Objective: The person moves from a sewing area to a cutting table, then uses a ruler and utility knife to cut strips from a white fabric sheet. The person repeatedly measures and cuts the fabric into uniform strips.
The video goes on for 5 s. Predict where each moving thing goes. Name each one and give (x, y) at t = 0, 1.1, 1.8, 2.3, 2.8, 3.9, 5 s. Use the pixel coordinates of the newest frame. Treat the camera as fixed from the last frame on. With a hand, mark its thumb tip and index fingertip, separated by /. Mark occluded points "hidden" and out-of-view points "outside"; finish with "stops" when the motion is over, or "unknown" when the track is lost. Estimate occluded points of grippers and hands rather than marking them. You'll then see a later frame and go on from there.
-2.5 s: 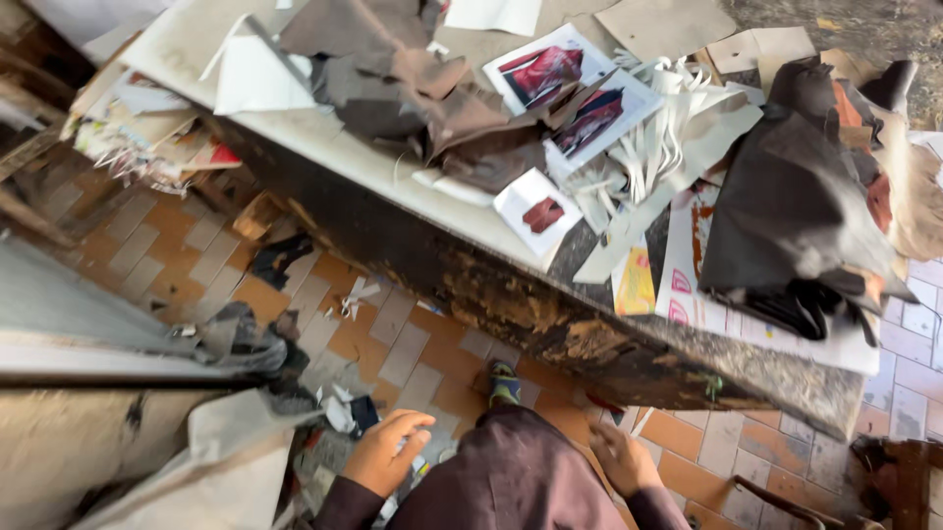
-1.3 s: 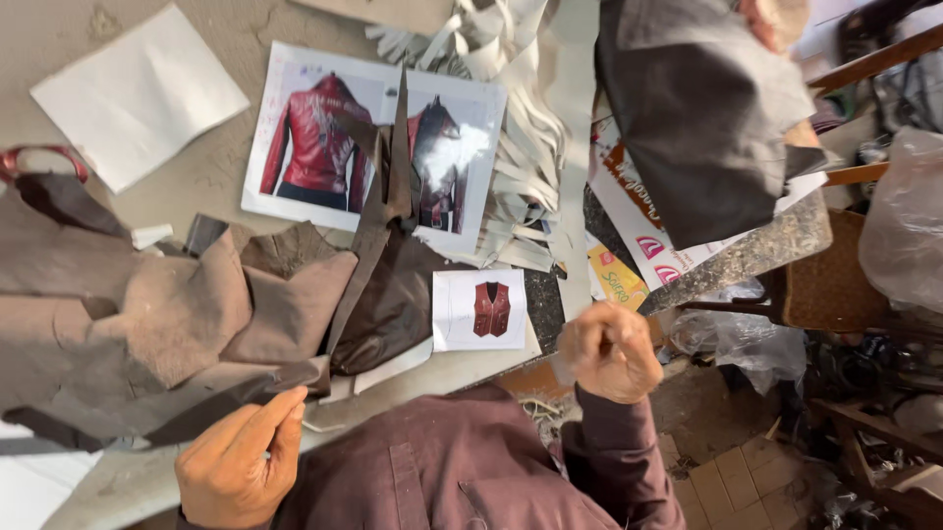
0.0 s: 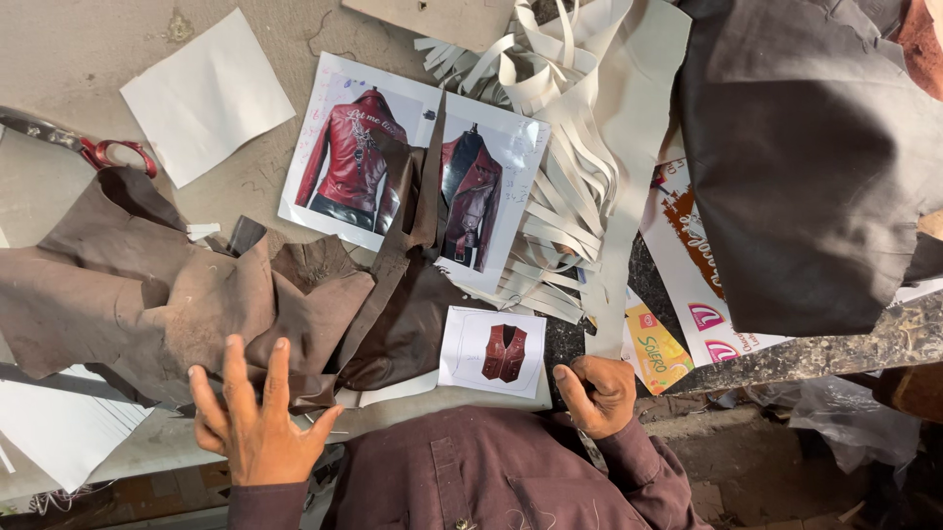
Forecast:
brown leather hide: (228, 302) outside outside outside outside (39, 137) (39, 137)
steel ruler: hidden hidden hidden hidden outside outside (50, 482)
teal utility knife: hidden (206, 351) (206, 351) (206, 351) (206, 351) (213, 399) (192, 441)
left hand: (338, 413)/(289, 350) outside outside outside outside (69, 451)/(51, 422) (121, 453)/(73, 407)
right hand: (559, 366)/(577, 390) (574, 321)/(582, 320) outside outside outside (223, 414)/(223, 398) (186, 456)/(196, 433)

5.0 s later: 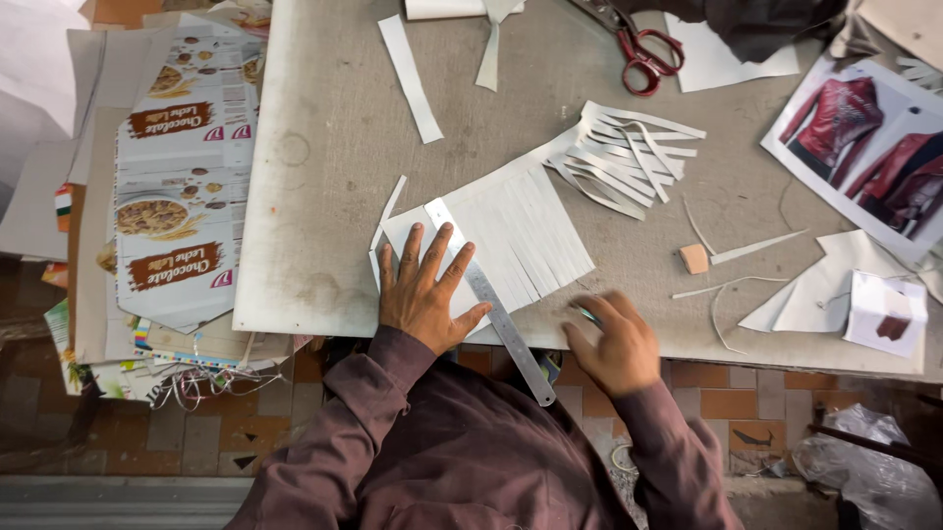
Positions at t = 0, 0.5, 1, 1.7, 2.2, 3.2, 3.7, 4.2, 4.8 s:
teal utility knife: (586, 314) (524, 315) (522, 306) (574, 258) (575, 380) (578, 384) (586, 386) (592, 364) (550, 320)
right hand: (564, 329)/(573, 311) (531, 306)/(529, 299) (530, 303)/(532, 293) (548, 248)/(558, 246) (545, 380)/(544, 378) (552, 383)/(560, 367) (562, 386)/(574, 363) (585, 377)/(579, 356) (550, 335)/(553, 318)

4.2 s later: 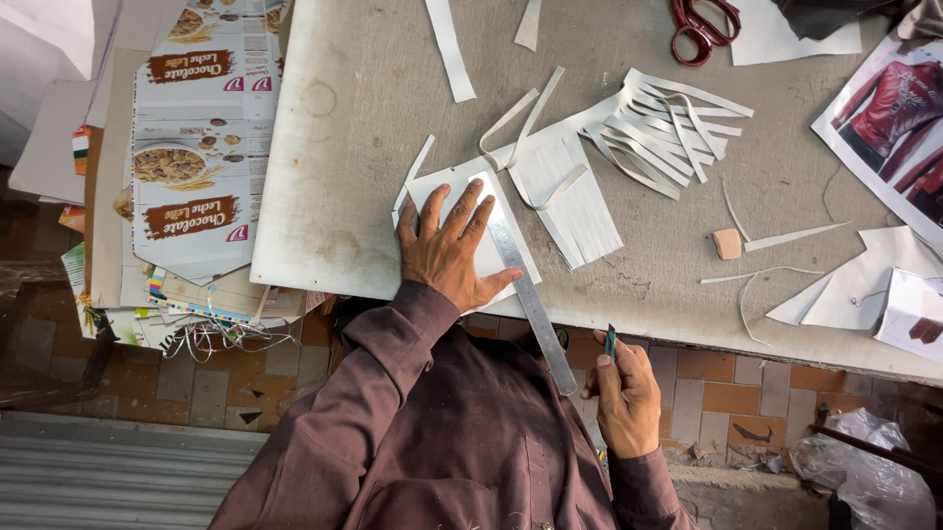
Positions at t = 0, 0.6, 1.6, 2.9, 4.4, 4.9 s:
teal utility knife: (610, 344) (570, 297) (496, 191) (524, 273) (542, 349) (556, 280)
left hand: (518, 279)/(486, 200) (517, 279)/(485, 201) (521, 295)/(479, 195) (513, 301)/(481, 197) stops
right hand: (602, 357)/(596, 336) (570, 312)/(574, 295) (495, 199)/(495, 176) (528, 281)/(525, 266) (546, 365)/(546, 341) (554, 296)/(558, 271)

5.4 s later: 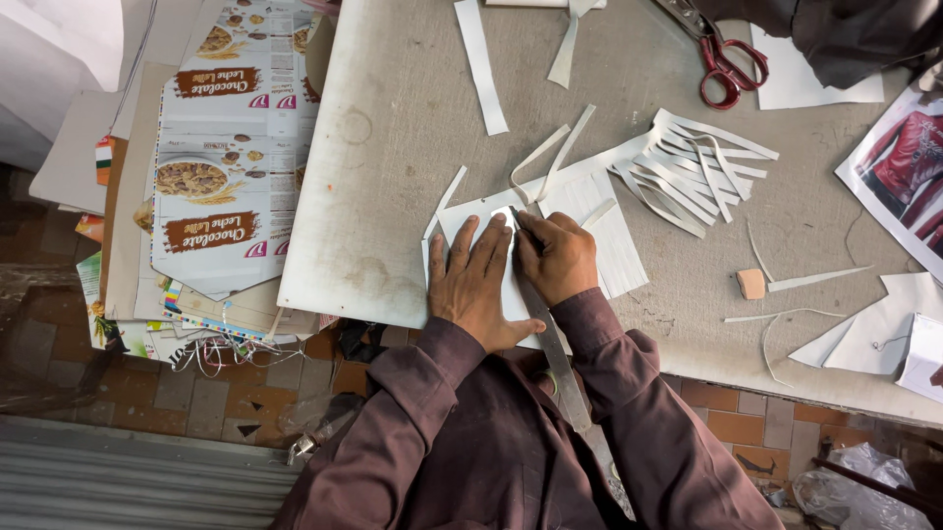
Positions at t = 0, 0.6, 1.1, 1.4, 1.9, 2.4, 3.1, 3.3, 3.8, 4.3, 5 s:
teal utility knife: (523, 227) (523, 236) (568, 357) (587, 377) (572, 381) (573, 383) (588, 344) (584, 340) (553, 267) (517, 226) (540, 305)
right hand: (519, 233)/(518, 211) (522, 241)/(518, 225) (572, 369)/(570, 345) (590, 393)/(592, 372) (574, 396)/(576, 376) (574, 396)/(576, 377) (588, 359)/(591, 343) (584, 355)/(587, 339) (552, 280)/(555, 258) (513, 231)/(514, 212) (538, 315)/(538, 298)

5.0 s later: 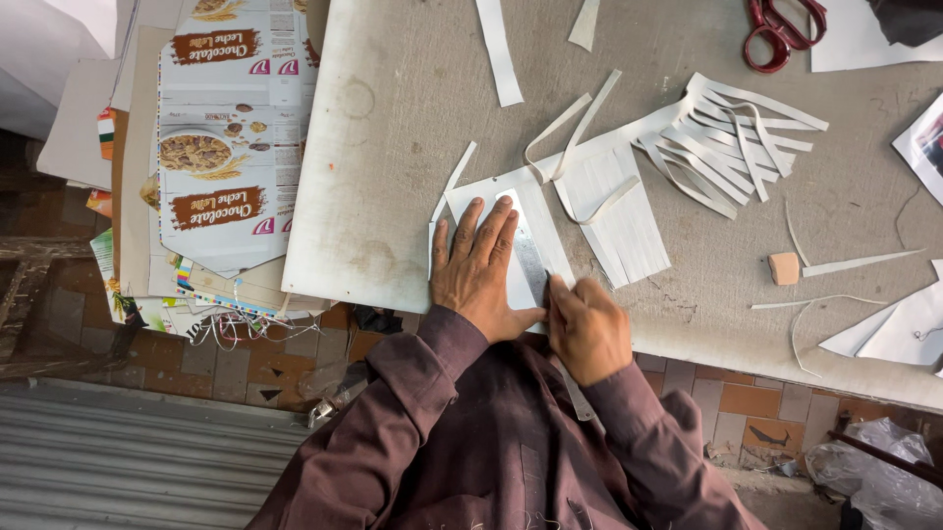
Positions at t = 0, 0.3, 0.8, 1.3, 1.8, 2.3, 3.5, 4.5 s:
teal utility knife: (553, 287) (588, 360) (571, 360) (572, 358) (599, 349) (563, 253) (546, 290) (566, 357)
right hand: (550, 298)/(551, 280) (585, 362)/(587, 339) (575, 377)/(577, 350) (575, 373)/(576, 347) (599, 363)/(603, 338) (561, 269)/(564, 244) (547, 297)/(545, 284) (571, 370)/(573, 346)

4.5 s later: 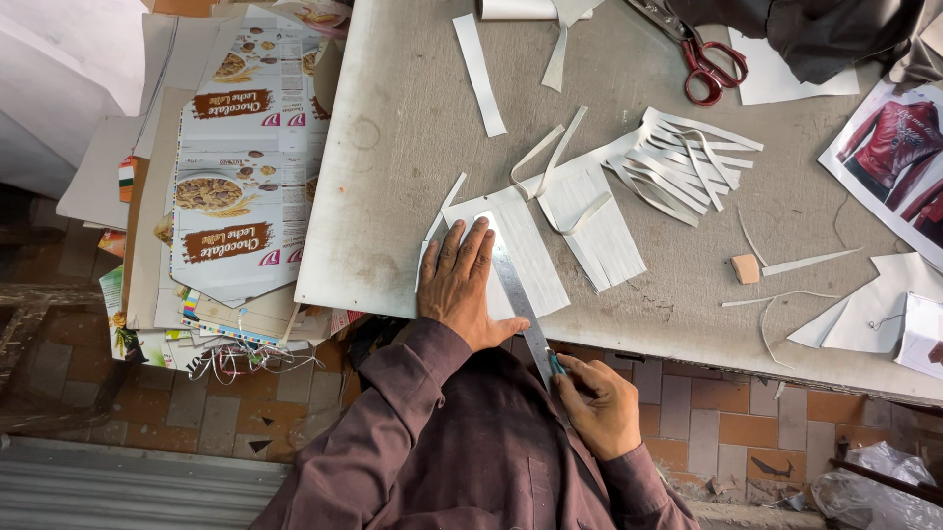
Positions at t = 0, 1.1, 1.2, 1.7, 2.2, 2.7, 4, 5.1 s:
teal utility knife: (557, 365) (503, 232) (506, 244) (523, 251) (503, 229) (546, 336) (544, 365) (511, 245)
right hand: (563, 377)/(563, 355) (499, 237)/(496, 217) (507, 255)/(502, 234) (523, 262)/(523, 241) (501, 235)/(501, 218) (544, 341)/(542, 325) (547, 378)/(548, 356) (512, 259)/(513, 237)

